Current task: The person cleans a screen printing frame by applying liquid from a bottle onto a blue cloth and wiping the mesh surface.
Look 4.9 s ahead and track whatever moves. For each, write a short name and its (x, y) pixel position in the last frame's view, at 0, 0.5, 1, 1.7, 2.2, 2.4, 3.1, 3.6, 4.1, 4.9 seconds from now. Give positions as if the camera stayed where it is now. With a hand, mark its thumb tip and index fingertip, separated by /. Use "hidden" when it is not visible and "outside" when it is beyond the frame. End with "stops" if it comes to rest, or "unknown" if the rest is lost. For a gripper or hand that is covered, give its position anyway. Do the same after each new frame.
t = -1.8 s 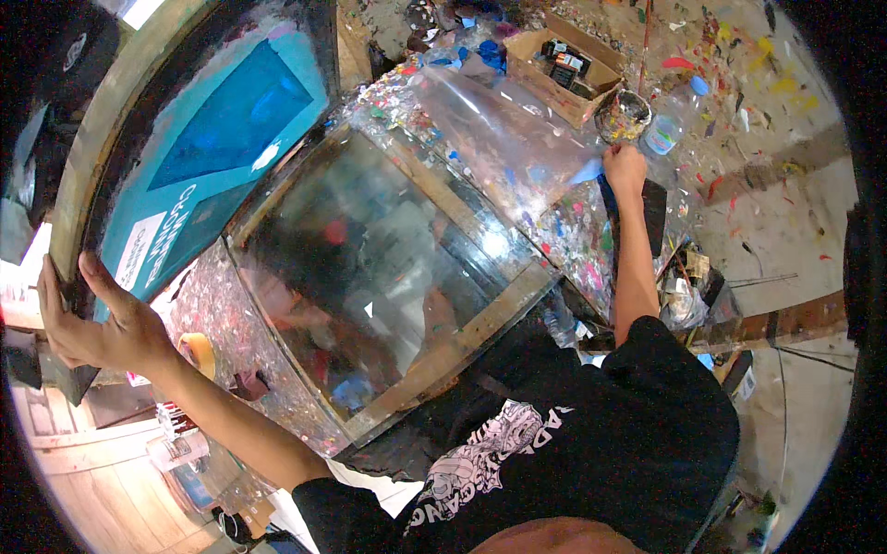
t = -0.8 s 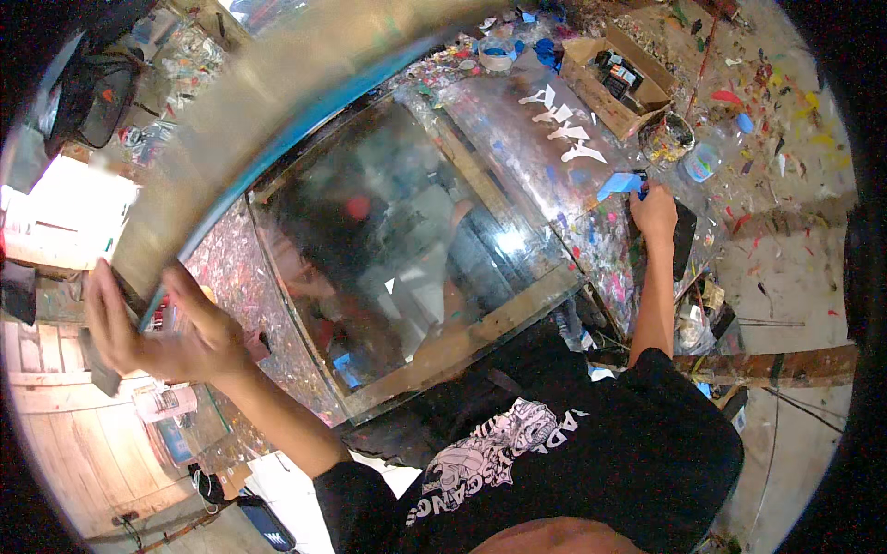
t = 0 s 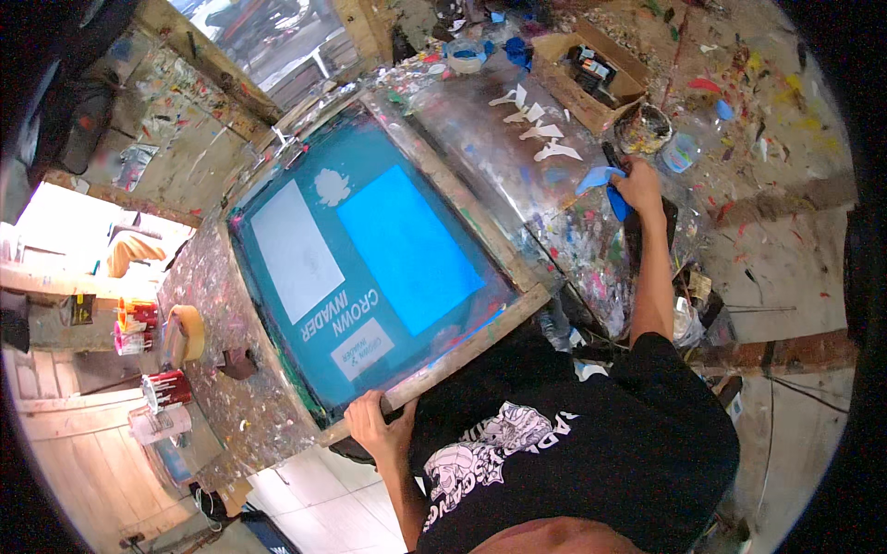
angular light blue cloth scrap: (597, 177) (577, 158) (591, 161) stops
left hand: (411, 395)/(382, 392) (413, 394)/(391, 387) (475, 442)/(471, 423) (458, 432)/(448, 423) (467, 458)/(464, 451) (478, 440)/(470, 434) (486, 442)/(472, 423) (482, 443)/(473, 429) (483, 440)/(473, 417) (453, 428)/(445, 417)
right hand: (612, 175)/(623, 162) (588, 155)/(595, 158) (540, 253)/(542, 248) (487, 399)/(487, 389) (525, 460)/(519, 453) (501, 433)/(513, 432) (497, 430)/(481, 404) (494, 444)/(486, 417) (502, 419)/(485, 402) (464, 410)/(468, 393)

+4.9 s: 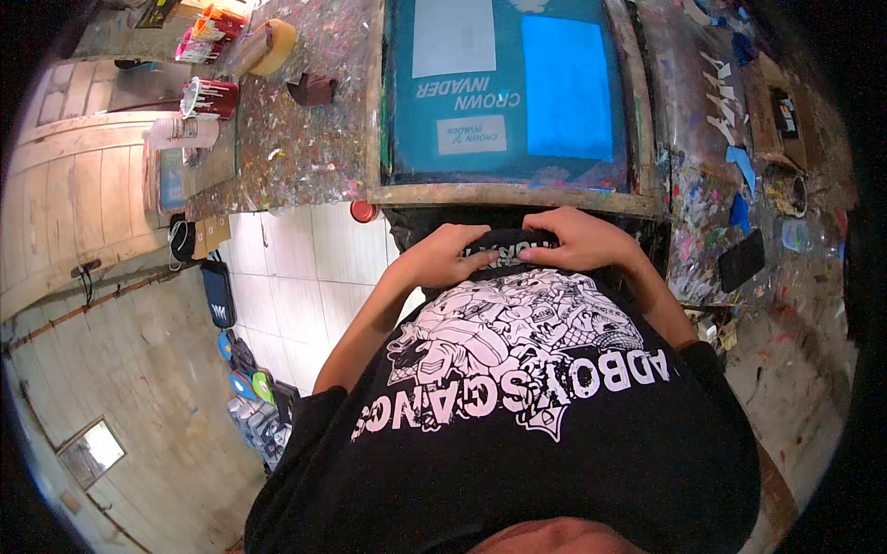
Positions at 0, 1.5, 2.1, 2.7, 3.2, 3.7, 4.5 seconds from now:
left hand: (498, 261)/(492, 248) (388, 167)/(370, 169) (379, 163)/(360, 165) (386, 165)/(369, 172) (381, 168)/(365, 173) (385, 168)/(370, 175) (373, 112)/(364, 98)
right hand: (524, 251)/(531, 240) (626, 180)/(651, 194) (632, 182)/(646, 199) (624, 188)/(649, 206) (628, 189)/(651, 206) (628, 179)/(650, 189) (620, 172)/(650, 194)

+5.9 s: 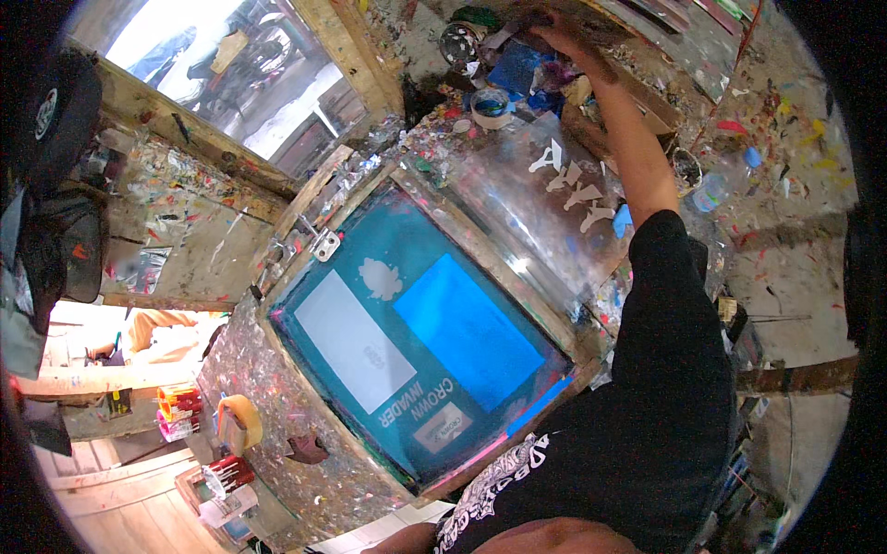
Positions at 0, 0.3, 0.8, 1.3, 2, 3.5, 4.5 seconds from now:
bunch of dark blue cloth scraps: hidden hidden hidden hidden hidden (420, 377) (368, 414)
left hand: outside outside (363, 461)/(347, 440) (374, 432)/(334, 430) (374, 435)/(335, 434) (442, 374)/(371, 350) (378, 403)/(379, 387)
right hand: (528, 30)/(534, 9) (519, 38)/(521, 22) (549, 12)/outside (507, 48)/(510, 27) (548, 44)/(533, 19) (436, 351)/(408, 316) (421, 361)/(406, 356)

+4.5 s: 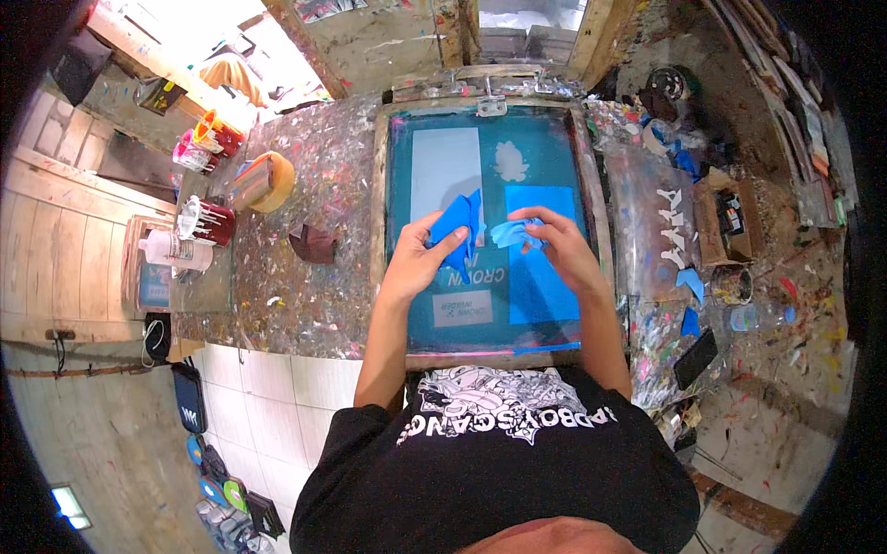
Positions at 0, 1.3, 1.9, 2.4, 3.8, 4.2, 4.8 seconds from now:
bunch of dark blue cloth scraps: (455, 230) (405, 249) (326, 258) stops
narrow light blue cloth scrap: (511, 234) (313, 240) stops
small light blue cloth: hidden (445, 226) (502, 241) (605, 282) (539, 254) (530, 256) (531, 256)
translucent white plastic bottle: (177, 251) (177, 251) (177, 251) (178, 248) (458, 253) (438, 240) (436, 236)
left hand: (464, 231)/(469, 224) (420, 242)/(416, 235) (329, 252)/(305, 246) (173, 250)/(156, 269) (466, 284)/(483, 225) (443, 269)/(473, 212) (443, 258)/(476, 210)
right hand: (526, 229)/(512, 218) (452, 227)/(440, 209) (518, 222)/(501, 217) (606, 279)/(604, 260) (546, 262)/(540, 242) (539, 254)/(526, 240) (545, 251)/(529, 244)

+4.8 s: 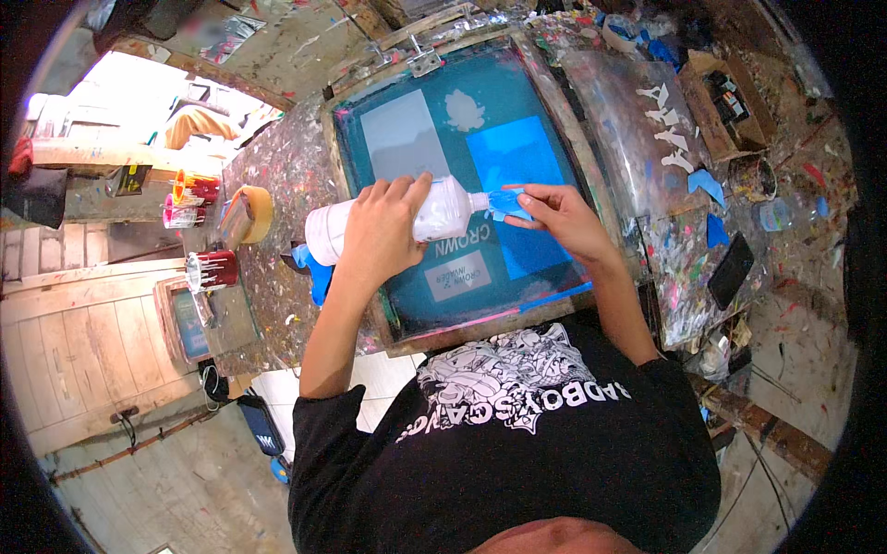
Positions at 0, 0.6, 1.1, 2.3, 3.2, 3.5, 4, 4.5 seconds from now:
small light blue cloth: (507, 205) (509, 201) (519, 191) (528, 148) (518, 218) (509, 225) (518, 180) (507, 260)
translucent white plastic bottle: (392, 220) (392, 216) (397, 202) (260, 176) stops
left hand: (415, 236)/(428, 177) (413, 232)/(429, 174) (420, 219)/(438, 159) (294, 199)/(257, 206) (451, 353)/(433, 332) stops
right hand: (519, 196)/(503, 192) (521, 192)/(502, 187) (534, 180)/(513, 175) (535, 141)/(524, 139) (530, 211)/(513, 213) (518, 213)/(510, 214) (530, 190)/(517, 179) (514, 242)/(502, 238)

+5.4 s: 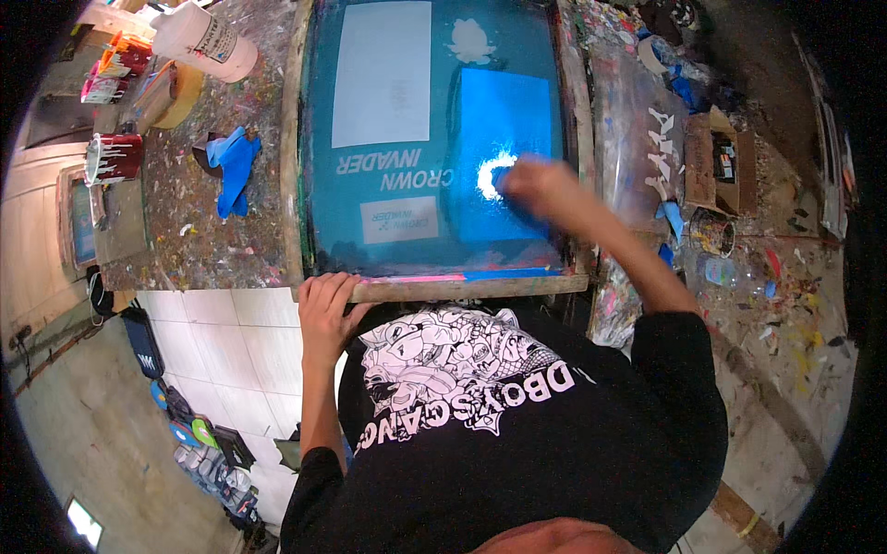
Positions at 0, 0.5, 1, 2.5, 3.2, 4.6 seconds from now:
small light blue cloth: (503, 179) (553, 178) (516, 152) (475, 62) (463, 133) (528, 212)
right hand: (526, 207)/(515, 202) (558, 199)/(553, 197) (527, 163)/(520, 142) (492, 104)/(465, 87) (484, 150)/(465, 135) (539, 234)/(526, 228)

